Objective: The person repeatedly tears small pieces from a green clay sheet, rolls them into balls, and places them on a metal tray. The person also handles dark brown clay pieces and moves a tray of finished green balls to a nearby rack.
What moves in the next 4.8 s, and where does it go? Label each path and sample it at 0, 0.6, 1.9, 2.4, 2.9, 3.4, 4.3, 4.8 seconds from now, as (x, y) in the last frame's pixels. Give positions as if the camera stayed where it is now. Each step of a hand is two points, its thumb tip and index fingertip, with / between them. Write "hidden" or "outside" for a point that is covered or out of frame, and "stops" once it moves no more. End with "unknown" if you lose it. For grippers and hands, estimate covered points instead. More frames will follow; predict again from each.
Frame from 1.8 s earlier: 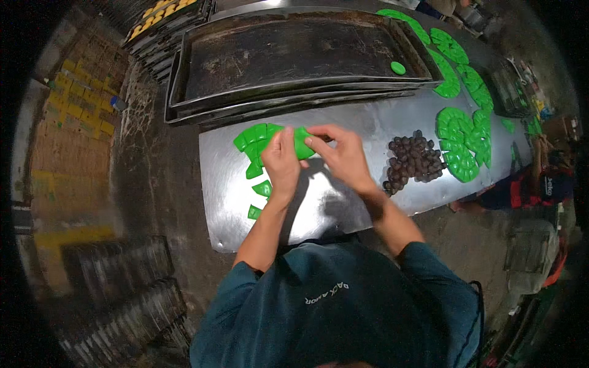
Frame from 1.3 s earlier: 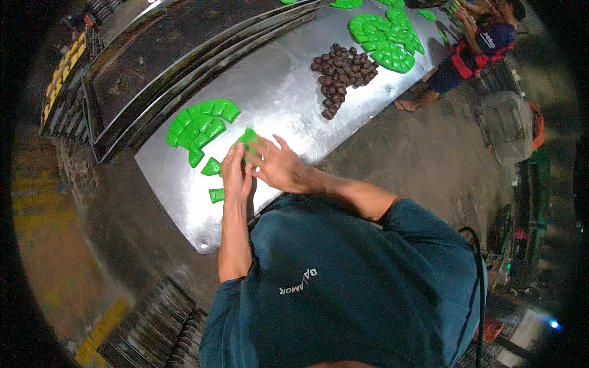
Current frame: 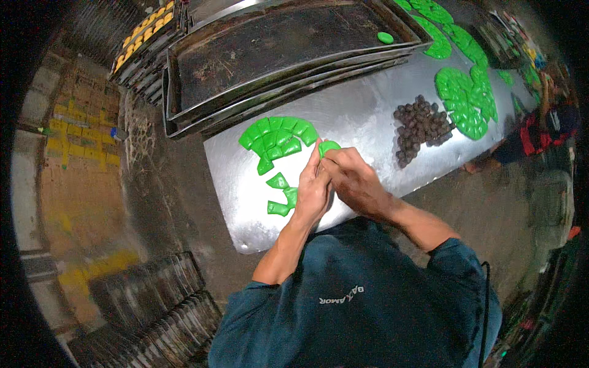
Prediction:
green clay piece: (329, 149) (303, 154) (341, 206) (355, 200) (360, 40) stops
green clay piece: (277, 209) (277, 209) (281, 212) (246, 220) (304, 179) (322, 149) (352, 157) (337, 146)
dark brown clay ball: hidden hidden hidden hidden hidden hidden (384, 152) (339, 146)
left hand: (330, 164)/(323, 141) (283, 128)/(315, 142) (276, 218)/(274, 212) (241, 219)/(239, 215) (302, 174)/(299, 170) (310, 140)/(316, 145) (346, 156)/(351, 157) (337, 145)/(332, 135)
right hand: (335, 180)/(323, 164) (315, 163)/(310, 150) (328, 160)/(324, 132) (368, 202)/(362, 193) (362, 47)/(366, 45) (322, 118)/(316, 141) (383, 158)/(389, 151) (351, 139)/(347, 131)

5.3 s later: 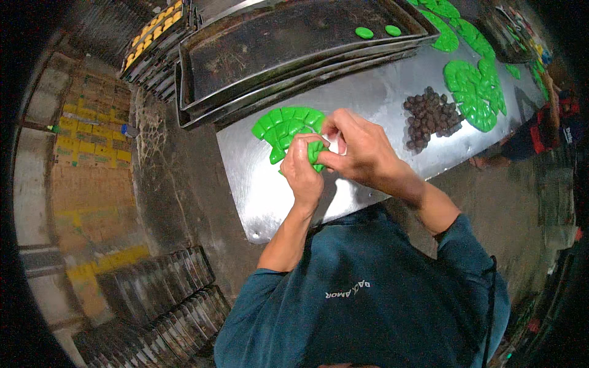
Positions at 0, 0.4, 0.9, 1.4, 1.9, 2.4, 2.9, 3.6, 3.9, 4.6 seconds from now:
green clay piece: (317, 155) (320, 129) (331, 177) (350, 199) (366, 200) (328, 40) stops
green clay piece: (288, 171) (288, 171) (288, 171) (296, 167) (262, 182) (304, 164) (330, 150) (318, 162) (331, 161) (314, 154)
left hand: (305, 140)/(321, 140) (290, 119)/(323, 121) (325, 160)/(346, 171) (298, 170)/(289, 169) (257, 179)/(250, 171) (301, 164)/(300, 157) (317, 141)/(322, 142) (313, 161)/(314, 155) (329, 163)/(324, 155) (319, 154)/(315, 141)
right hand: (328, 151)/(323, 135) (335, 140)/(334, 132) (344, 180)/(334, 173) (347, 155)/(337, 129) (369, 195)/(363, 180) (331, 44)/(328, 38) (321, 123)/(322, 136) (412, 148)/(410, 144) (407, 148)/(407, 139) (327, 161)/(323, 155)

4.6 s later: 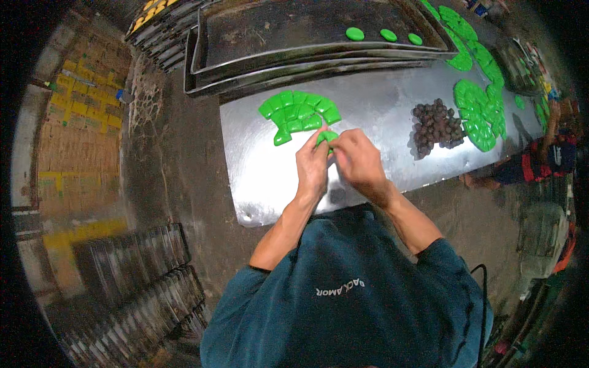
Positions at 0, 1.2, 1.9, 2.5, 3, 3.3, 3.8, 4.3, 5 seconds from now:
green clay piece: (328, 140) (334, 144) (335, 71) (333, 27) (303, 35) stops
green clay piece: (306, 175) (306, 175) (298, 177) (302, 174) (292, 117) (340, 136) (348, 144) (362, 112) (335, 133)
dark brown clay ball: hidden hidden hidden hidden hidden hidden (417, 122) (362, 113) hidden
left hand: (330, 142)/(326, 128) (321, 133)/(344, 138) (300, 182)/(294, 178) (301, 173)/(299, 170) (278, 110)/(287, 109) (320, 120)/(330, 119) (346, 141)/(348, 137) (351, 113)/(358, 113) (320, 131)/(326, 122)
right hand: (340, 149)/(337, 142) (343, 166)/(340, 156) (342, 158)/(343, 139) (341, 36)/(339, 24) (295, 116)/(296, 106) (346, 99)/(335, 115) (416, 138)/(417, 130) (367, 118)/(365, 109) (350, 144)/(343, 123)

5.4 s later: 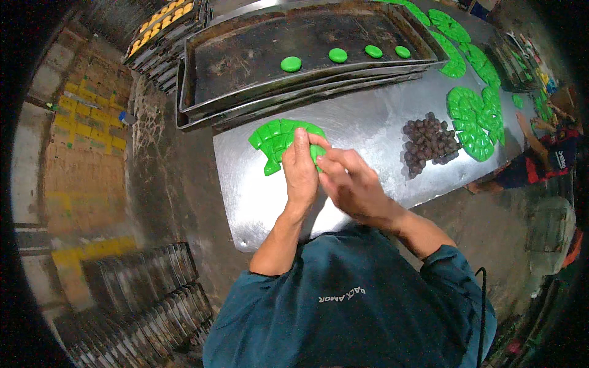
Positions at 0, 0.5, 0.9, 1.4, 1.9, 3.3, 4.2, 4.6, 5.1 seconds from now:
green clay piece: (317, 156) (316, 175) (343, 205) (349, 204) (249, 48) (245, 79) stops
green clay piece: (271, 167) (271, 167) (276, 160) (269, 222) (267, 213) (334, 164) (306, 167) (297, 154) (299, 159)
left hand: (299, 131)/(322, 138) (305, 166)/(331, 170) (284, 165)/(279, 167) (266, 215)/(264, 212) (259, 211)/(258, 206) (338, 161)/(336, 151) (292, 181)/(296, 164) (272, 134)/(301, 142) (275, 156)/(303, 160)
right hand: (324, 175)/(321, 166) (325, 196)/(316, 188) (348, 199)/(344, 195) (339, 192)/(342, 176) (254, 58)/(249, 46) (423, 142)/(431, 141) (317, 180)/(308, 174) (307, 172)/(294, 157) (301, 186)/(291, 177)

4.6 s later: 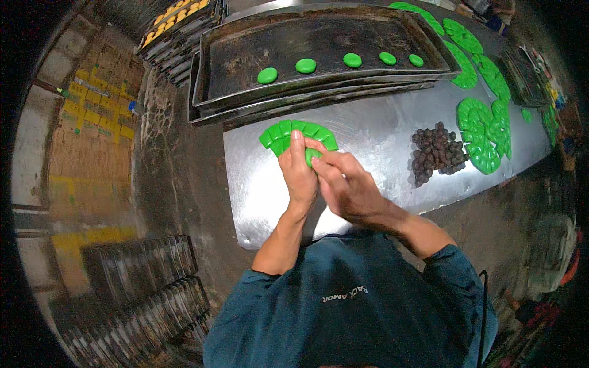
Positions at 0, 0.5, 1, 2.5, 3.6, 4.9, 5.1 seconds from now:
green clay piece: (312, 156) (312, 163) (231, 84) stops
green clay piece: (293, 157) (293, 157) (291, 154) (261, 247) (313, 138) (375, 152) (358, 156)
dark brown clay ball: hidden hidden hidden hidden hidden (378, 152) (360, 155)
left hand: (293, 136)/(320, 146) (292, 158)/(319, 164) (295, 153)/(284, 157) (259, 247)/(255, 243) (296, 135)/(300, 134) (365, 152)/(373, 150) (354, 153)/(358, 149)
right hand: (324, 177)/(314, 160) (316, 190)/(307, 180) (345, 203)/(339, 194) (273, 77)/(272, 66) (318, 136)/(315, 126) (381, 156)/(385, 145) (368, 148)/(366, 139)

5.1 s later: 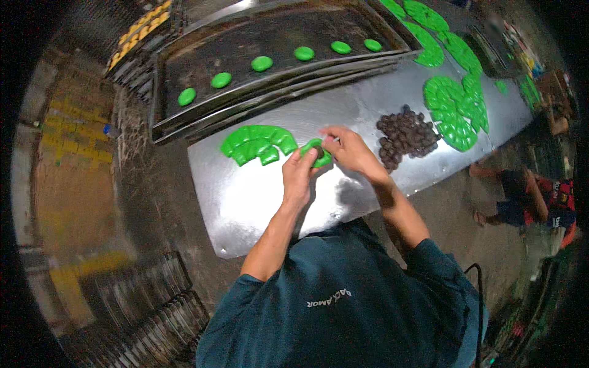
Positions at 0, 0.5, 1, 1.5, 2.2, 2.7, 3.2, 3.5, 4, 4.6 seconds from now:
green clay piece: (316, 153) (290, 173) (285, 152) (285, 188) (325, 139) (347, 114) (361, 30) stops
green clay piece: (269, 156) (269, 156) (269, 156) (269, 156) (269, 156) (283, 176) (288, 176) (286, 119) (311, 166) (340, 145)
left hand: (312, 151)/(316, 146) (277, 176)/(278, 158) (263, 135)/(291, 138) (267, 178)/(296, 180) (234, 191)/(237, 193) (281, 172)/(275, 176) (281, 179)/(280, 177) (276, 117)/(283, 123) (304, 166)/(311, 163) (329, 144)/(333, 143)
right hand: (327, 143)/(324, 134) (304, 179)/(297, 169) (300, 166)/(294, 155) (293, 201)/(286, 196) (297, 179)/(296, 160) (353, 115)/(351, 100) (324, 48)/(327, 43) (287, 127)/(290, 123) (322, 187)/(319, 172) (387, 138)/(389, 127)

